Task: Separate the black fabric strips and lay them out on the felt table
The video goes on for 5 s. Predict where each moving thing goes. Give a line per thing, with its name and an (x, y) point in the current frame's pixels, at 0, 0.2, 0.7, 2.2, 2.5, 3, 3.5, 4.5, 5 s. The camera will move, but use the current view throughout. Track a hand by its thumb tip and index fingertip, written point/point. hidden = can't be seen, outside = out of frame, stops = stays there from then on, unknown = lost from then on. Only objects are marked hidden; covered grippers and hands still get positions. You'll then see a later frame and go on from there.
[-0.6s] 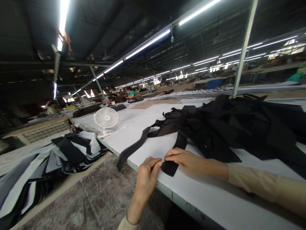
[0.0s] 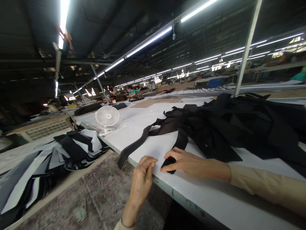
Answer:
black fabric strip: (181, 142) (172, 156) (186, 180) (235, 182) stops
black fabric strip: (135, 144) (135, 144) (128, 151) (152, 174) (159, 172) (155, 168) (157, 171) (175, 163) (175, 164)
left hand: (154, 163)/(160, 163) (163, 170)/(170, 167) (145, 146)/(143, 139) (133, 191)/(136, 168) (159, 160)/(163, 161) (154, 150)/(151, 153) (146, 146)/(144, 152) (168, 158)/(175, 159) (168, 158)/(175, 157)
right hand: (180, 167)/(162, 175) (172, 179)/(162, 188) (174, 169)/(160, 162) (173, 171)/(165, 170) (174, 172)/(166, 168) (173, 172)/(167, 168) (173, 171)/(165, 168) (181, 149)/(176, 151) (180, 151)/(178, 154)

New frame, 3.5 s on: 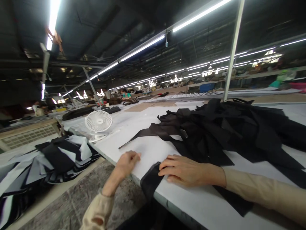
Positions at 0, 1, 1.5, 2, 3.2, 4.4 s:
black fabric strip: (150, 182) (169, 171) (169, 172) (169, 171) (165, 168) (166, 168)
left hand: (140, 152)/(138, 160) (163, 165)/(170, 165) (162, 165)/(169, 164) (161, 164)/(170, 164) (158, 163)/(165, 163) (162, 160)/(166, 157)
right hand: (168, 180)/(160, 177) (176, 154)/(171, 157) (174, 157)/(173, 160) (177, 153)/(175, 158) (179, 153)/(164, 153) (177, 156)/(166, 156)

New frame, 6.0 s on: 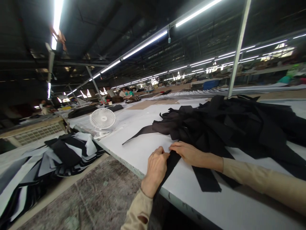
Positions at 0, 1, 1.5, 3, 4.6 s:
black fabric strip: (171, 162) (166, 165) (169, 164) (176, 150) (170, 145)
left hand: (165, 156)/(170, 157) (158, 164)/(164, 163) (160, 162)/(165, 166) (150, 173)/(154, 176) (180, 198)/(171, 165)
right hand: (179, 151)/(168, 151) (180, 155)/(166, 155) (174, 157)/(161, 159) (164, 174)/(154, 174) (168, 144)/(163, 141)

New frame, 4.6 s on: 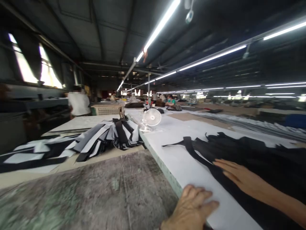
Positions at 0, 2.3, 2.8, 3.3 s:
black fabric strip: (222, 177) hidden hidden (195, 152)

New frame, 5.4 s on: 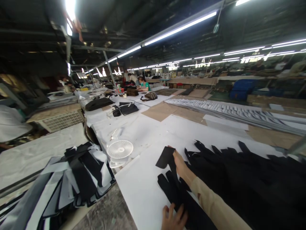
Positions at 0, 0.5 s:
black fabric strip: (175, 195) (189, 215)
black fabric strip: (168, 155) (173, 140)
left hand: (192, 228)/(187, 211) (186, 225)/(188, 207)
right hand: (170, 147)/(168, 145) (180, 142)/(182, 145)

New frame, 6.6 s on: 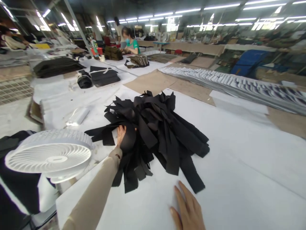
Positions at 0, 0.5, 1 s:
right hand: (171, 204)/(171, 186) (165, 206)/(170, 189) (167, 205)/(169, 186)

